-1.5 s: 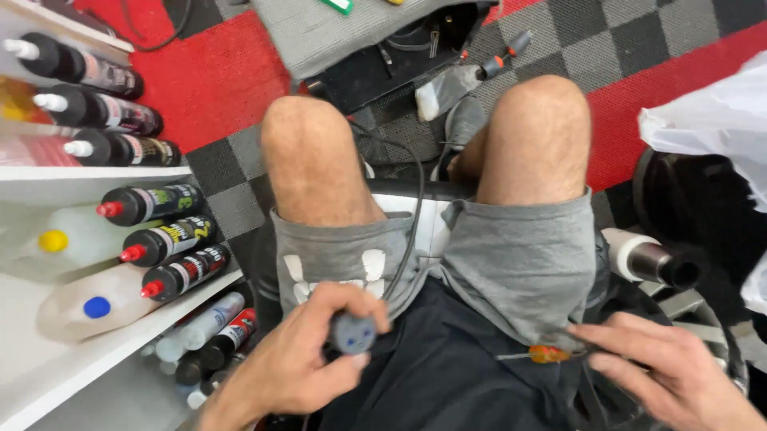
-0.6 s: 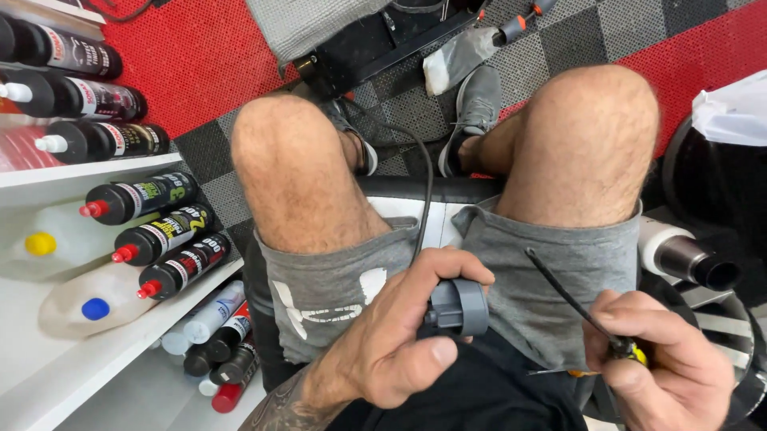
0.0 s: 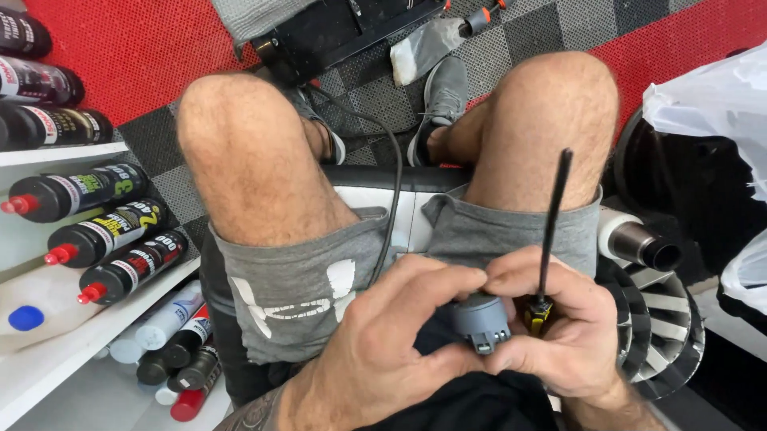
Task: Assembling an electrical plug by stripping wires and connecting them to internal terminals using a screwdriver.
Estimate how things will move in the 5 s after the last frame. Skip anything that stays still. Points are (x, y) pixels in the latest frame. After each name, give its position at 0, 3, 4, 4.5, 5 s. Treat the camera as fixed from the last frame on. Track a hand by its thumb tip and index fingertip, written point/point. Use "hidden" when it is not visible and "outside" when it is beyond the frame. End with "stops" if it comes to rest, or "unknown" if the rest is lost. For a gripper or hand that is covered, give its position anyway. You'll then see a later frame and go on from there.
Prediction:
round gray plug insert: (481, 321) (432, 350) (422, 357) (419, 364) (421, 394)
long yellow and black screwdriver: (546, 261) (603, 416) (584, 406) (585, 408) (542, 408)
left hand: (494, 353)/(479, 276) (487, 423)/(469, 370) (477, 422)/(447, 374) (470, 430)/(443, 380) (467, 425)/(443, 369)
right hand: (497, 364)/(495, 289) (642, 410)/(624, 400) (625, 411)/(619, 383) (625, 420)/(615, 394) outside/(561, 389)

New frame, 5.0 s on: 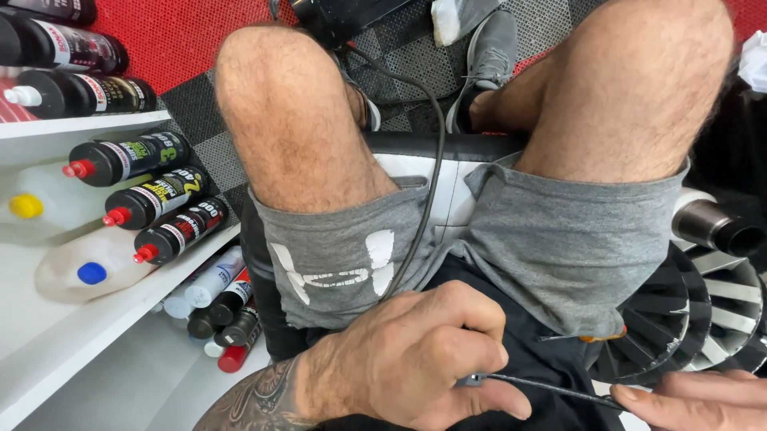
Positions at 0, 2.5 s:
long yellow and black screwdriver: (593, 397) (677, 364)
left hand: (521, 417)/(496, 355) (527, 416)/(488, 369)
right hand: outside/(618, 380) (722, 306)/(739, 329)

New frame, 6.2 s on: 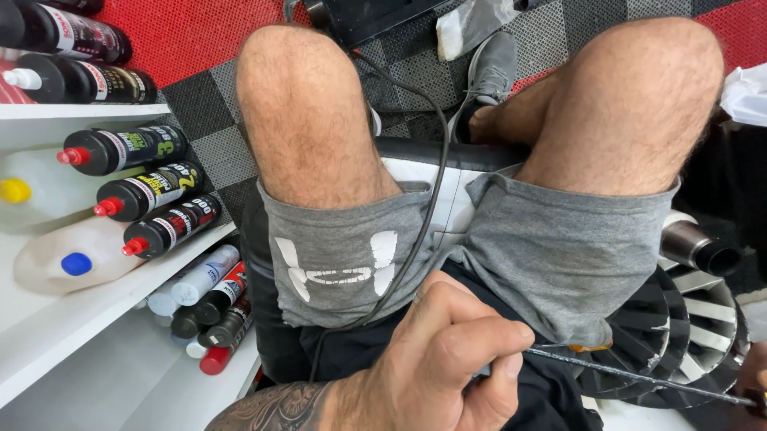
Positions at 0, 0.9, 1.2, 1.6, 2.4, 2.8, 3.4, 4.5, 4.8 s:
round gray plug insert: (482, 371) (480, 375) (476, 372) (475, 373) (261, 335) (202, 419) (256, 316) (534, 107) (500, 129)
long yellow and black screwdriver: hidden (676, 359) (676, 353) (669, 356) (510, 348) (509, 338) stops
black power cable with stripped wires: (440, 186) (440, 186) (440, 186) (440, 186) (440, 186) (440, 186) (465, 147) (490, 93) (495, 99)
left hand: (509, 347)/(518, 328) (500, 347)/(502, 349) (499, 345)/(498, 342) (495, 343)/(497, 343) (299, 339)/(275, 302) (253, 425)/(224, 362) (288, 367)/(253, 268) (545, 160)/(552, 65) (549, 168)/(532, 80)

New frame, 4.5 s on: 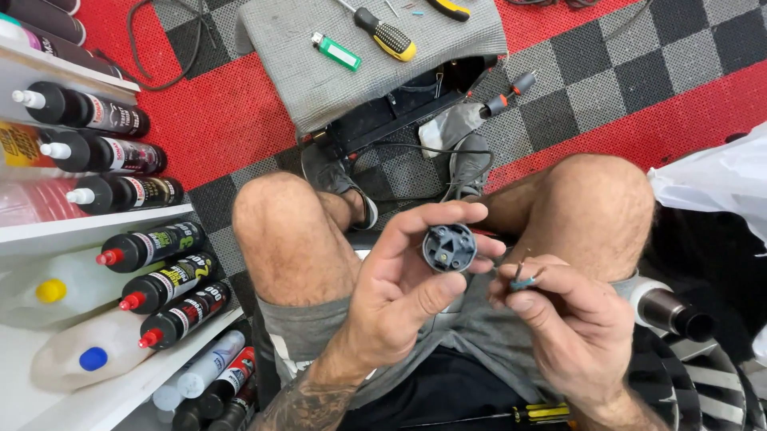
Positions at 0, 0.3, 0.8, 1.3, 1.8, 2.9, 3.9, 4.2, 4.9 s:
round gray plug insert: (448, 248) (432, 258) (453, 291) (468, 335) (439, 320) (429, 359) (435, 404) hidden hidden
black power cable with stripped wires: (461, 192) (466, 196) (465, 197) (459, 225) (461, 236) (465, 255) (496, 244) (437, 259) (468, 239)
left hand: (456, 283)/(458, 220) (463, 286)/(451, 225) (456, 315)/(472, 257) (460, 358)/(465, 313) (424, 340)/(457, 290) (490, 375)/(487, 362) (485, 398)/(483, 395) (481, 401)/(466, 389) (468, 407)/(442, 409)
right hand: (516, 298)/(515, 278) (524, 306)/(499, 281) (540, 328)/(510, 320) (567, 382)/(562, 345) (562, 343)/(543, 323) (532, 386)/(521, 354) (545, 392)/(516, 367) (509, 383)/(512, 392) (497, 398)/(501, 403)

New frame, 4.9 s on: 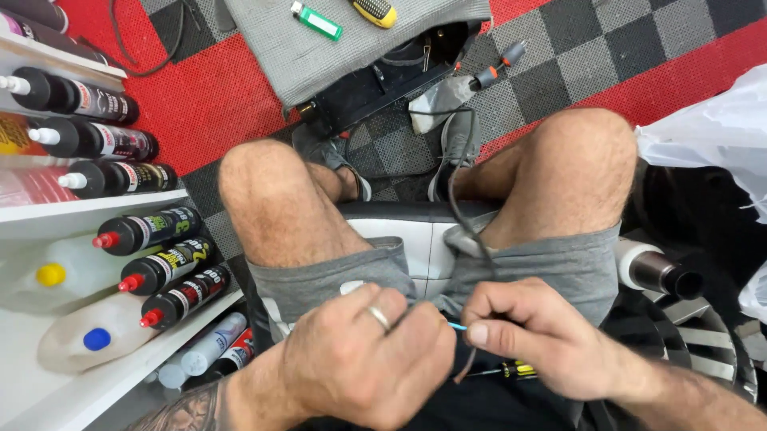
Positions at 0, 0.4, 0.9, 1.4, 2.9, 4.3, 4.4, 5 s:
round gray plug insert: hidden hidden hidden hidden hidden hidden (393, 330) (402, 355)
black power cable with stripped wires: (457, 210) (451, 211) (430, 214) (485, 205) (442, 225) (445, 219) (441, 211) (456, 209)
left hand: (438, 333)/(418, 343) (454, 349)/(421, 352) (437, 334)/(431, 324) (446, 330)/(438, 344) (446, 321)/(428, 321) (443, 318)/(440, 309) (450, 329)/(450, 329) (441, 317)/(450, 349)
right hand: (473, 334)/(479, 343) (468, 340)/(482, 351) (473, 331)/(479, 339) (480, 331)/(476, 319) (483, 320)/(490, 332) (469, 310)/(479, 319) (477, 327)/(474, 319) (489, 316)/(491, 305)

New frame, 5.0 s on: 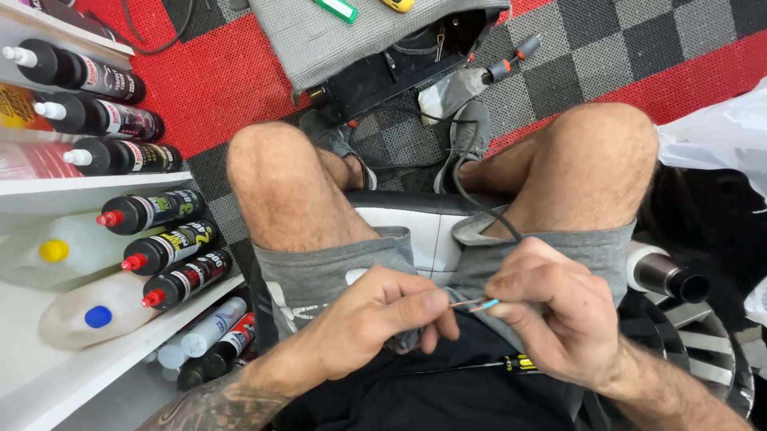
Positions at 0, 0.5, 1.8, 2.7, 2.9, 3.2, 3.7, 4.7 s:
round gray plug insert: (404, 340) hidden hidden (516, 252) (499, 275) (490, 285) (499, 285) (504, 272)
black power cable with stripped wires: (466, 194) (452, 212) (455, 125) (514, 166) (490, 185) (482, 199) (491, 201) (482, 193)
small clear plastic bag: (451, 95) (451, 95) (474, 41) hidden hidden hidden hidden hidden
left hand: (446, 303)/(452, 336) (449, 310)/(448, 288) (445, 90)/(446, 83) (506, 229)/(527, 221) (483, 241)/(521, 250) (475, 237)/(512, 262) (484, 245)/(515, 266) (490, 266)/(518, 256)
right hand: (495, 305)/(497, 294) (483, 295)/(491, 309) (532, 204)/(527, 216) (599, 316)/(604, 298) (577, 346)/(588, 312) (547, 356)/(549, 317) (522, 350)/(538, 312) (522, 322)/(545, 304)

